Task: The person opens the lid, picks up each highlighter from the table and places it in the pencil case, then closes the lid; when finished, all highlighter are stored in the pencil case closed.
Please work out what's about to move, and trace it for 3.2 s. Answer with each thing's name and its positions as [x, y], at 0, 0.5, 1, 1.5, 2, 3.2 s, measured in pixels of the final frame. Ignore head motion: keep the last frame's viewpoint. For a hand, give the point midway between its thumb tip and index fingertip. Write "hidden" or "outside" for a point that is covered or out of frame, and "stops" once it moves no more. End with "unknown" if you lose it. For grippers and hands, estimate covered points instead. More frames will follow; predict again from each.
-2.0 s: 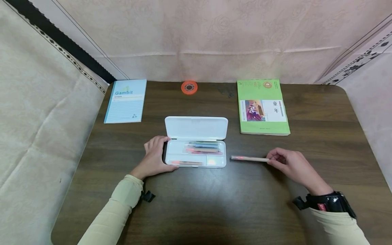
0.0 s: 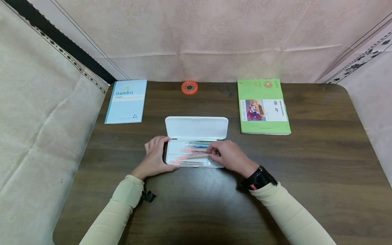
white plastic pencil case: [196, 142] [196, 142] [196, 142] [196, 142] [197, 144] [196, 153]
right hand: [206, 156] [202, 157] [218, 131] [224, 117] [222, 124] [220, 153]

